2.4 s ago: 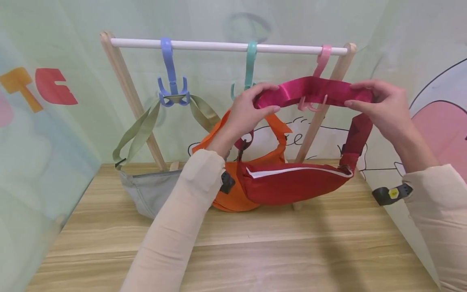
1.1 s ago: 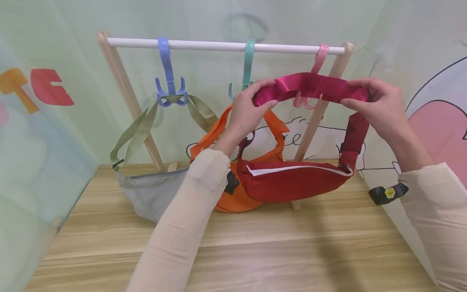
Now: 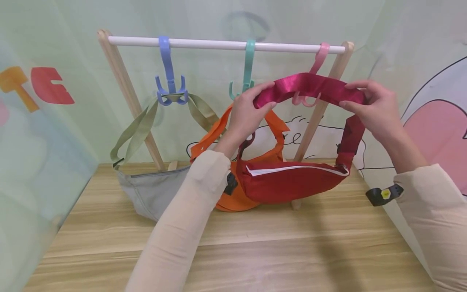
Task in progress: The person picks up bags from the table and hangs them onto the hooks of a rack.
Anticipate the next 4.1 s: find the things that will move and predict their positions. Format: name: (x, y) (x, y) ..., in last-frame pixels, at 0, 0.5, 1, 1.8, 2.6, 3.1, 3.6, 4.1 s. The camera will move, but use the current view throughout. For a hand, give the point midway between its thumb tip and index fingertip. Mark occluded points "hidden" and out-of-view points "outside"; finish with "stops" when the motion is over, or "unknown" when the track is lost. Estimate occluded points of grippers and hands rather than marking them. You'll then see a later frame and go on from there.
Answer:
red waist bag with white zipper: (294, 179) (295, 179) (291, 181) (293, 185) (292, 184) (295, 185) (300, 191) (301, 190)
left hand: (266, 94) (267, 94) (266, 97) (270, 98) (271, 93) (274, 95) (275, 103) (280, 105)
right hand: (332, 96) (330, 94) (327, 101) (329, 104) (330, 99) (334, 103) (337, 107) (339, 108)

